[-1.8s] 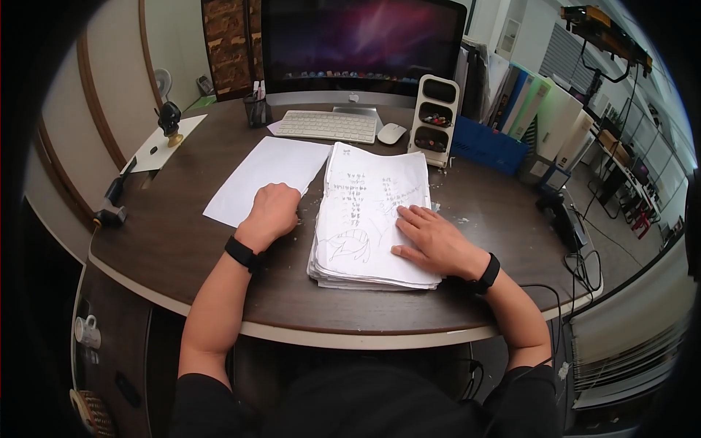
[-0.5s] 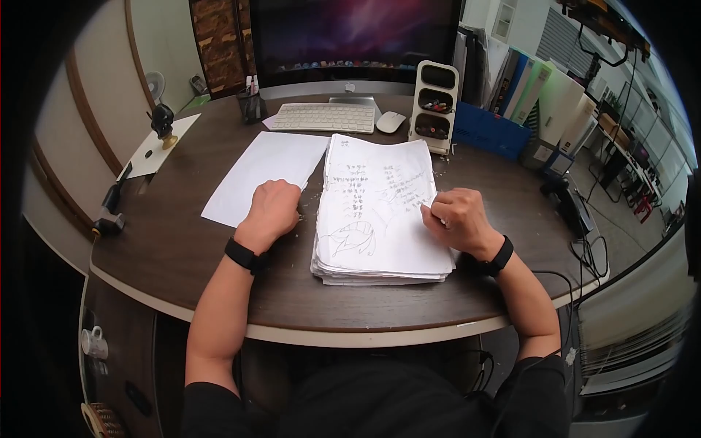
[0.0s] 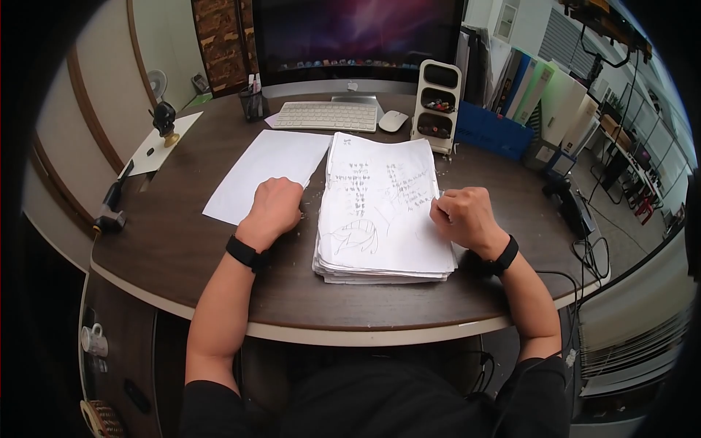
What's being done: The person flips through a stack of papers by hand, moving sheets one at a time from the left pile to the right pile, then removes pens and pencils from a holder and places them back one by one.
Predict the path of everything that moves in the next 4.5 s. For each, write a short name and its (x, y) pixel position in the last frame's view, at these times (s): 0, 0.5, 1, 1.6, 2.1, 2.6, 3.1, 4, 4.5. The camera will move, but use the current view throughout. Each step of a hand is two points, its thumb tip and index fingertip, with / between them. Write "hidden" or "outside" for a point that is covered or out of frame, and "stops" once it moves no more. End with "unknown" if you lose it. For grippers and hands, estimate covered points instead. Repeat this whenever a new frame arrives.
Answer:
right hand: (434, 207)/(446, 218) (412, 232)/(448, 233) (410, 235)/(446, 235) stops

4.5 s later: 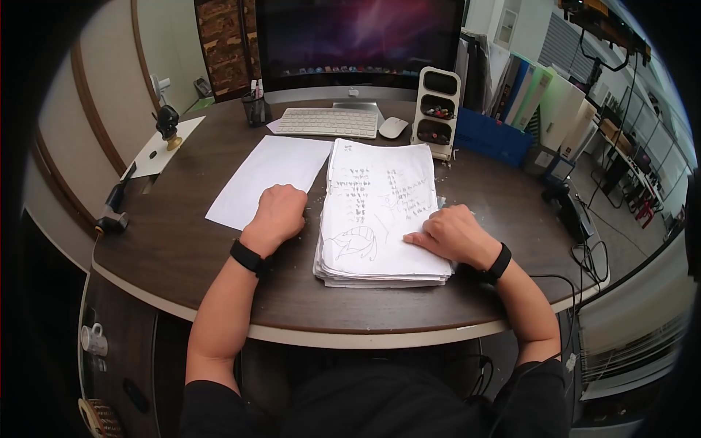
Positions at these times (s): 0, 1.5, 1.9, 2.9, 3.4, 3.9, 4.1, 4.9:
blank white paper sheet: (269, 176) (269, 176) (269, 176) (269, 176) (269, 176) (269, 175) (267, 160) (395, 188)
left hand: (291, 211)/(293, 209) (291, 211)/(293, 210) (291, 211)/(292, 209) (292, 212)/(292, 210) (291, 211)/(293, 210) (288, 207)/(290, 206) (267, 176)/(272, 156) (339, 207)/(344, 191)

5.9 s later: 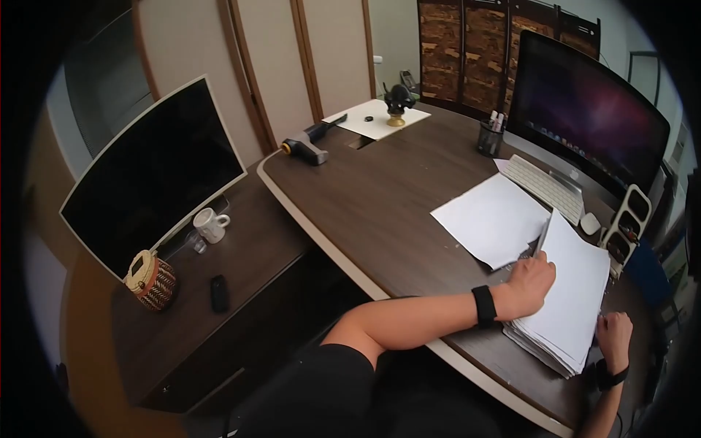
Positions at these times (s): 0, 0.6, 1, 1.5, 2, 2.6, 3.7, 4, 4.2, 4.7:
paper sheet with printed table: (492, 218) (492, 218) (492, 218) (492, 218) (492, 218) (514, 182) (577, 290) stops
thick stack of papers: (547, 353) (547, 353) (547, 353) (547, 353) (547, 353) (547, 353) (547, 353) (547, 353) (547, 353) (564, 329)
left hand: (529, 286)/(537, 275) (542, 291)/(544, 287) (542, 284)/(545, 279) (537, 283)/(540, 276) (513, 239)/(500, 225) (510, 191)/(508, 191) (549, 288)/(548, 267) (560, 267)/(542, 256) (545, 287)/(530, 278) (550, 286)/(536, 296)
right hand: (604, 320)/(608, 328) (618, 314)/(620, 323) (636, 306)/(637, 319) (628, 303)/(631, 322) (619, 309)/(620, 324) (614, 312)/(615, 327) (600, 316)/(605, 320) (600, 315)/(608, 321) (586, 323)/(599, 321) (582, 324)/(595, 319)

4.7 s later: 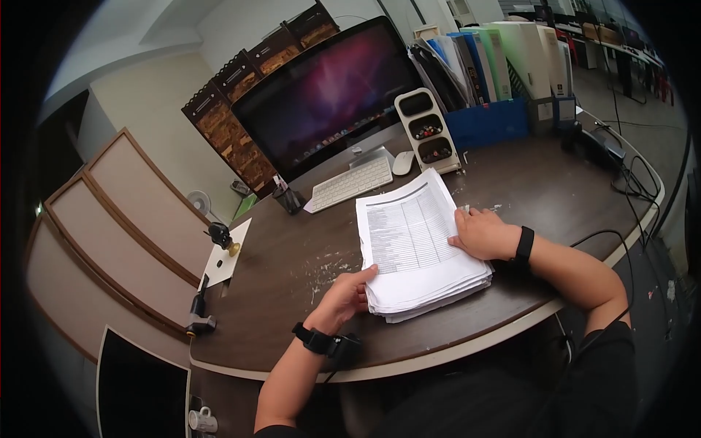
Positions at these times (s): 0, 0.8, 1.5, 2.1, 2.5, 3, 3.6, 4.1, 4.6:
paper sheet with printed table: (414, 237) (417, 241) (249, 221) hidden hidden hidden hidden hidden hidden
thick stack of papers: (422, 274) (423, 267) (252, 235) (248, 273) (257, 278) (258, 284) stops
beige three-tier pen holder: (427, 131) (427, 131) (427, 131) (427, 131) (427, 131) (427, 131) (427, 133) (430, 139) (426, 173)
left hand: (375, 264)/(384, 275) (383, 273)/(390, 269) (224, 257)/(222, 248) (266, 306)/(265, 300) (267, 307)/(267, 300) (318, 212)/(328, 231) (337, 237)/(342, 252) stops
right hand: (451, 241)/(464, 220) (453, 241)/(466, 223) (446, 254)/(462, 219) (449, 261)/(462, 219) (448, 262)/(462, 222) (450, 259)/(465, 224) (442, 143)/(457, 147) (447, 153)/(455, 153) (447, 191)/(460, 191)

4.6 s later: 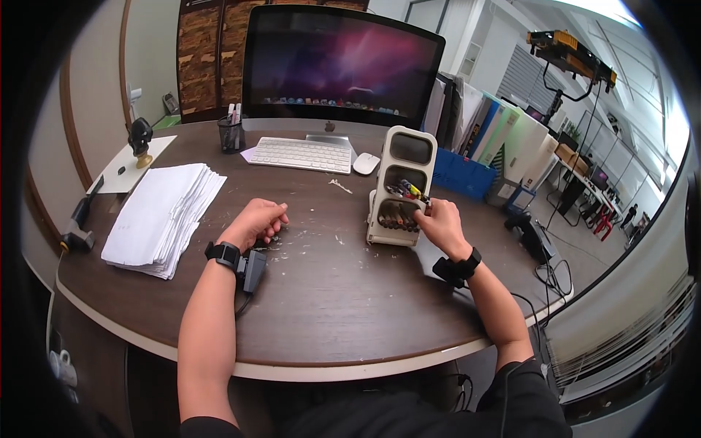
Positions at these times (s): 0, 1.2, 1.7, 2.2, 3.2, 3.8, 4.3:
bunch of assorted colored pens: (410, 189) (410, 189) (413, 192) (435, 168) (331, 290) stops
left hand: (287, 205)/(284, 223) (287, 204)/(284, 222) (287, 204)/(285, 222) (287, 206)/(284, 222) (330, 267)/(309, 252) (309, 261)/(296, 247) (307, 239)/(285, 242)
right hand: (418, 213)/(426, 218) (412, 213)/(419, 178) (397, 194)/(400, 184) (438, 151)/(451, 160) (349, 306)/(354, 282) (340, 314)/(339, 278) (386, 245)/(400, 223)

